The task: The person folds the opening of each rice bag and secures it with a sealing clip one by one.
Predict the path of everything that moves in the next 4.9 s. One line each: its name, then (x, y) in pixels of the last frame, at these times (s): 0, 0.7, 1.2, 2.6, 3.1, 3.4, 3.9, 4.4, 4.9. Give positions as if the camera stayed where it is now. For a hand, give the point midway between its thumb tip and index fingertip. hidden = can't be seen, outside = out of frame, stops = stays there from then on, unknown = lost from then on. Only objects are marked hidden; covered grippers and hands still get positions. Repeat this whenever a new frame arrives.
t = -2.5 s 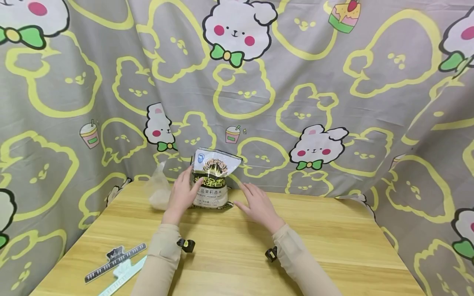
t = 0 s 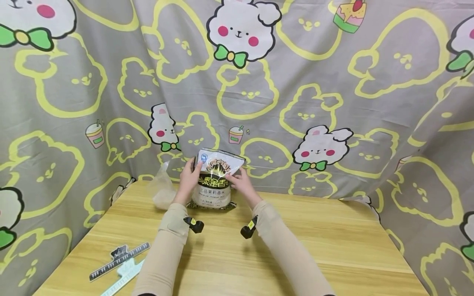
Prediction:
printed rice bag: (216, 180) (216, 180) (215, 182) (221, 191) (220, 192) (224, 195) (228, 197) (238, 198) (248, 199)
left hand: (197, 159) (197, 161) (197, 163) (204, 179) (205, 182) (209, 185) (213, 188) (221, 188) (231, 189)
right hand: (231, 171) (231, 172) (230, 174) (234, 186) (236, 189) (240, 193) (244, 194) (255, 193) (272, 184)

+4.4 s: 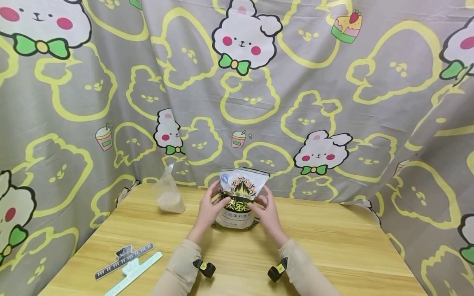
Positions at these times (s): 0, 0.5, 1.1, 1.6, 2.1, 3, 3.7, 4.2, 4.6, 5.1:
printed rice bag: (240, 200) (250, 200) (257, 201) (264, 203) (269, 204) stops
left hand: (224, 190) (234, 191) (242, 192) (249, 194) (254, 197) (256, 203) (256, 206) (255, 204) (253, 201) (246, 193)
right hand: (257, 195) (274, 187) (284, 185) (291, 184) (296, 185) (296, 186) (299, 191) (299, 190) (301, 189) (309, 179)

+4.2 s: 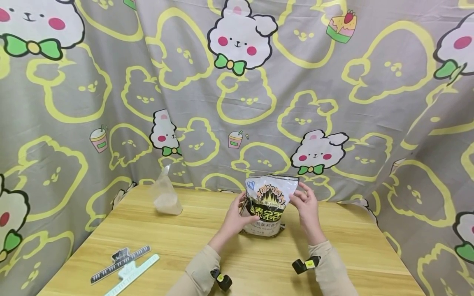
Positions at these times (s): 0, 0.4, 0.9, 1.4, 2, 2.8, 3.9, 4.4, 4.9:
left hand: (252, 205) (250, 202) (243, 193) (243, 185) (248, 187) (250, 190) (245, 189) (243, 188) (244, 183)
right hand: (296, 190) (297, 189) (306, 179) (297, 169) (272, 172) (264, 178) (268, 177) stops

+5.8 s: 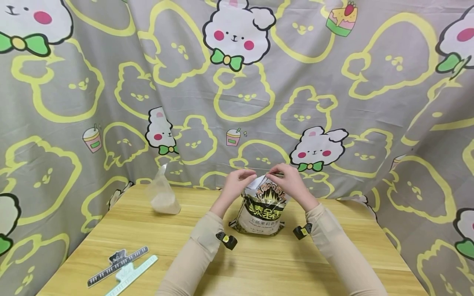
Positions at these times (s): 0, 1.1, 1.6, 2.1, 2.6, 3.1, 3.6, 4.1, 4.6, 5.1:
left hand: (257, 175) (263, 179) (259, 182) (256, 184) (252, 189) (248, 190) (251, 187) (260, 182) (265, 181) (261, 183)

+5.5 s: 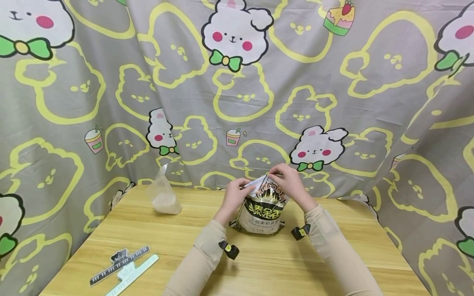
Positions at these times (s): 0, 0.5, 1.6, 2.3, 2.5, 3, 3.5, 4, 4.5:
left hand: (255, 186) (248, 189) (234, 195) (212, 199) (208, 201) (188, 210) (167, 219) (144, 223) (125, 235)

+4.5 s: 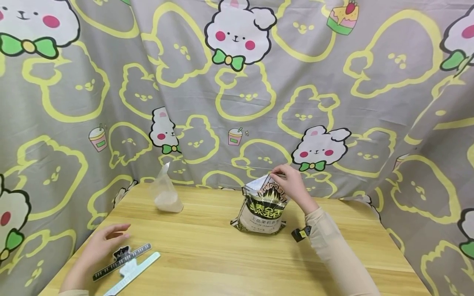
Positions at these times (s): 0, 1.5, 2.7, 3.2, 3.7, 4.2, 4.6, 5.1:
black piano-key sealing clip: (123, 260) (122, 256) (127, 247) (135, 239) (148, 229) (162, 220) (175, 214) (190, 210)
left hand: (128, 232) (123, 248) (128, 238) (135, 232) (150, 222) (163, 213) (174, 207) (190, 202)

